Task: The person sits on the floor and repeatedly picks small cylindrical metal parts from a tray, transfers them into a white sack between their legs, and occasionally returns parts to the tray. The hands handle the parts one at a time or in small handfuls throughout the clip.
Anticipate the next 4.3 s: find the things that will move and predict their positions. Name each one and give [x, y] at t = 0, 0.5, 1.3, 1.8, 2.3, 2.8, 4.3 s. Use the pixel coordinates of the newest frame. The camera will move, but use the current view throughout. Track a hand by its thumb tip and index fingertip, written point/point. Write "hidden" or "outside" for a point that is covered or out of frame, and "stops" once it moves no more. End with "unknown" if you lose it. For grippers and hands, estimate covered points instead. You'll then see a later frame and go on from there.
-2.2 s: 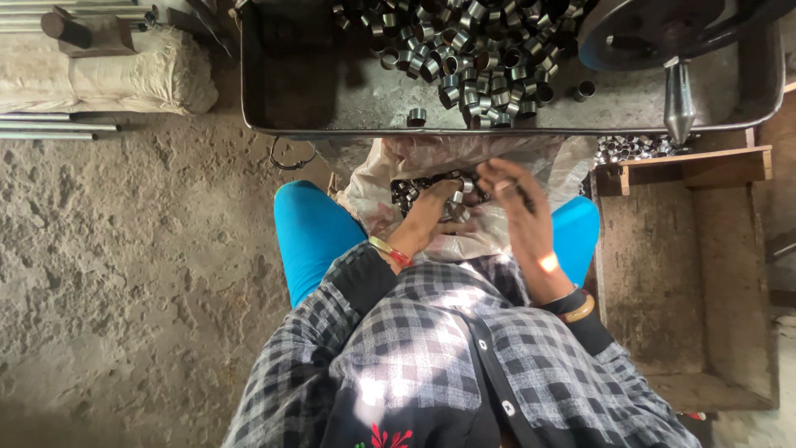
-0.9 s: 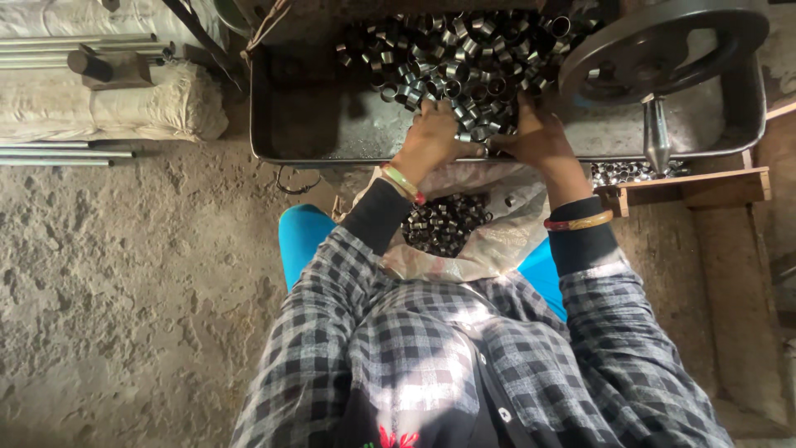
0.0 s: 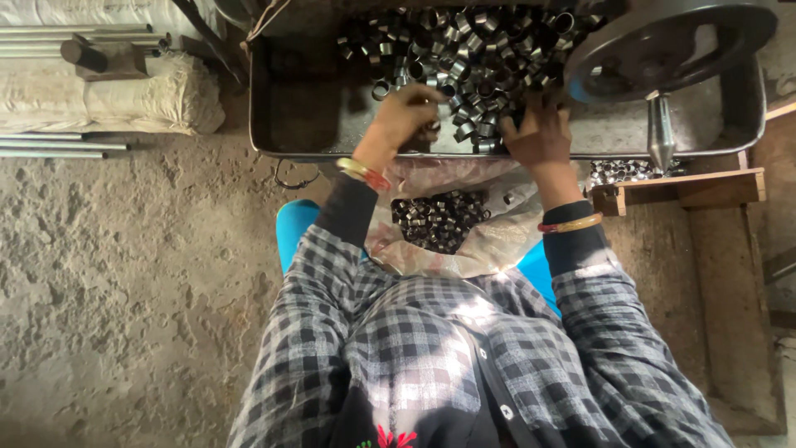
handful of shiny metal rings: [430, 117] [413, 114] [447, 222] [445, 223] [458, 212] stops
handful of shiny metal rings: hidden hidden hidden hidden [523, 116] [502, 160] [468, 195]
left hand: [439, 112]/[440, 99] [386, 98]/[416, 89] [447, 217]/[456, 213] [438, 224]/[452, 205] [445, 183]/[472, 193] [449, 187]/[471, 183] [442, 182]/[460, 179]
right hand: [503, 121]/[529, 85] [497, 126]/[521, 100] [480, 131]/[528, 77] [483, 142]/[526, 82] [501, 129]/[506, 119] [481, 158]/[481, 133] [486, 183]/[473, 155]

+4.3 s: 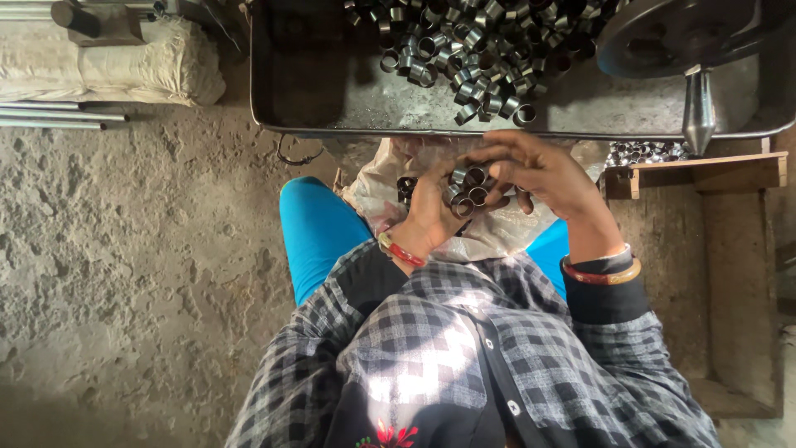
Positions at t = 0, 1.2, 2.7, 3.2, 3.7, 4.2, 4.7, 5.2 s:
handful of shiny metal rings: hidden [429, 59] [468, 158] hidden hidden hidden hidden hidden
handful of shiny metal rings: hidden hidden hidden hidden hidden [425, 78] [447, 136] [447, 171]
handful of shiny metal rings: hidden hidden hidden hidden hidden hidden [566, 102] [493, 152]
left hand: [451, 163]/[471, 161] [457, 120]/[444, 69] [444, 164]/[469, 138] [482, 127]/[476, 101] [452, 108]/[473, 82] [411, 64]/[425, 48] [421, 111]/[462, 114] [468, 173]/[465, 161]
right hand: [500, 166]/[487, 136] [562, 80]/[579, 59] [592, 82]/[603, 66] [558, 96]/[576, 80] [526, 125]/[544, 77] [552, 102]/[564, 79] [577, 107]/[572, 83] [485, 166]/[496, 144]

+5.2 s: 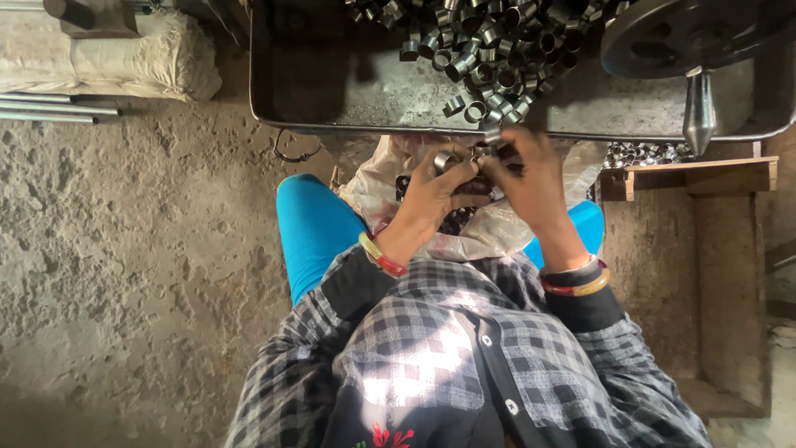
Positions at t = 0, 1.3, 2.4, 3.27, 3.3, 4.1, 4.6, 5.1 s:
handful of shiny metal rings: [496, 144] [520, 220] [513, 200] hidden hidden hidden hidden hidden
handful of shiny metal rings: hidden hidden hidden [441, 56] [434, 54] [444, 85] [457, 133] [447, 160]
left hand: [471, 165]/[467, 153] [477, 96]/[489, 82] [445, 81]/[458, 69] [445, 47]/[446, 32] [438, 34]/[440, 24] [436, 84]/[448, 53] [437, 113]/[463, 114] [456, 167]/[454, 157]
right hand: [487, 159]/[500, 136] [533, 189]/[506, 199] [510, 187]/[504, 179] [523, 94]/[551, 47] [527, 92]/[553, 49] [538, 76]/[550, 70] stops

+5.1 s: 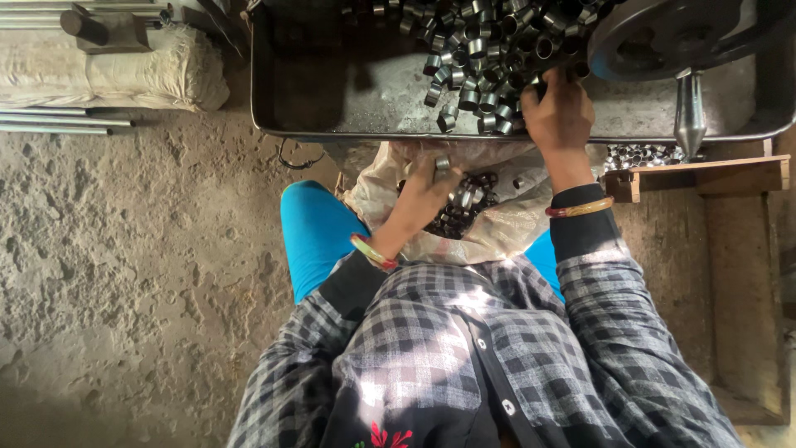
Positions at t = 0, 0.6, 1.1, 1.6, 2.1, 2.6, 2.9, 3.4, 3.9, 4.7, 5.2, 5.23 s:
handful of shiny metal rings: [444, 171] [457, 183] [466, 197] [471, 197] hidden hidden hidden hidden hidden hidden hidden hidden
handful of shiny metal rings: hidden [515, 101] [492, 144] [494, 157] [528, 143] hidden hidden hidden hidden hidden hidden hidden
handful of shiny metal rings: hidden hidden hidden hidden hidden hidden hidden [430, 65] [464, 147] hidden hidden hidden
handful of shiny metal rings: hidden hidden hidden hidden hidden hidden hidden hidden [584, 88] [589, 162] [532, 196] [530, 197]
left hand: [453, 177]/[452, 167] [448, 159]/[473, 159] [465, 179]/[479, 162] [466, 176]/[484, 171] [481, 196]/[477, 174] [465, 114]/[457, 41] [449, 89]/[455, 47] [415, 53]/[432, 36] [462, 141]/[481, 130] [475, 158]/[490, 144] [485, 111]/[472, 52] [485, 115]/[473, 58]
right hand: [530, 88]/[547, 79] [520, 102]/[520, 102] [483, 162]/[494, 149] [492, 170]/[500, 152] [520, 147]/[523, 143] [517, 107]/[566, 42] [509, 122]/[537, 74] [554, 81]/[560, 67] [614, 68]/[600, 70] [624, 145]/[594, 145] [554, 170]/[539, 174] [552, 171]/[535, 172]

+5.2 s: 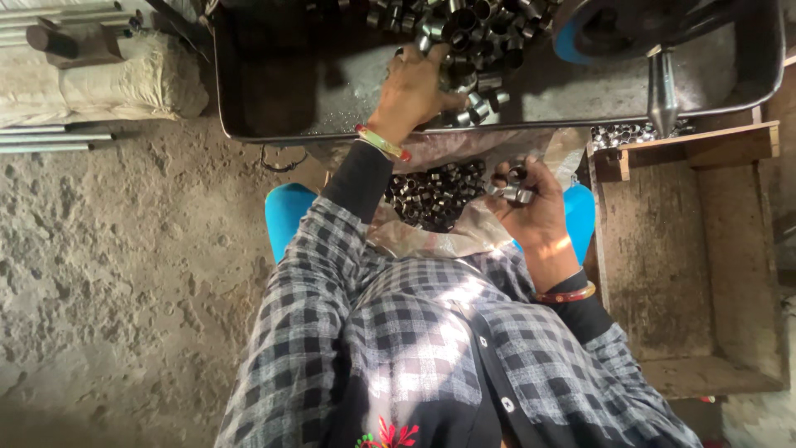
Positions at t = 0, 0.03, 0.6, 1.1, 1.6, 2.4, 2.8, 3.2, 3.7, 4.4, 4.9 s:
handful of shiny metal rings: [514, 185] [512, 187] [474, 185] hidden hidden hidden hidden hidden hidden hidden hidden
handful of shiny metal rings: hidden hidden [407, 60] [423, 77] [421, 70] [415, 91] [418, 97] [454, 149] hidden hidden hidden
handful of shiny metal rings: hidden hidden hidden hidden hidden hidden [529, 84] [504, 108] hidden hidden hidden
left hand: [460, 104]/[442, 45] [461, 107]/[444, 50] [395, 46]/[403, 33] [435, 93]/[427, 67] [444, 89]/[423, 61] [412, 83]/[418, 65] [401, 78]/[421, 63] [429, 131]/[467, 130] [429, 198]/[425, 181] [428, 226]/[430, 225] [443, 150]/[448, 140]
right hand: [533, 158]/[519, 163] [531, 159]/[515, 161] [458, 194]/[465, 164] [463, 208]/[464, 176] [458, 198]/[458, 184] [499, 95]/[517, 44] [528, 63]/[531, 52] [532, 71]/[502, 69] [474, 103]/[512, 50] [477, 96]/[493, 53] [595, 54]/[586, 63]

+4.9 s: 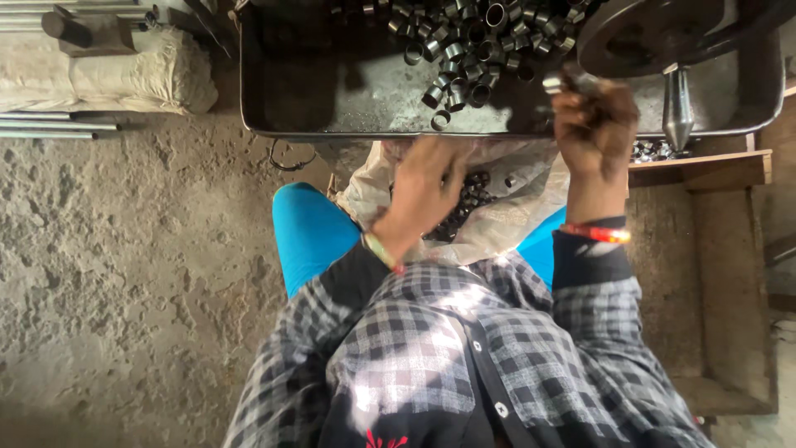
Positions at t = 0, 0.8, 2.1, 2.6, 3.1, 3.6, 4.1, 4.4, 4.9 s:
handful of shiny metal rings: [571, 90] [533, 175] hidden hidden hidden hidden hidden hidden hidden
handful of shiny metal rings: hidden hidden hidden hidden [427, 83] [437, 109] [462, 153] [453, 168] hidden
handful of shiny metal rings: hidden hidden hidden hidden hidden [552, 85] [504, 148] [527, 179] [510, 193]
left hand: [456, 162]/[461, 152] [474, 122]/[467, 80] [458, 153]/[467, 143] [465, 81]/[432, 26] [431, 94]/[432, 74] [411, 90]/[427, 89] [487, 168]/[483, 154] [471, 185]/[458, 165] [471, 204]/[464, 186]
right hand: [607, 76]/[598, 84] [513, 166]/[511, 159] [510, 86]/[526, 81] [493, 87]/[530, 42] [512, 100]/[537, 61] [577, 62]/[568, 56] [513, 136]/[499, 123] [536, 168]/[524, 156] [522, 184]/[502, 179]

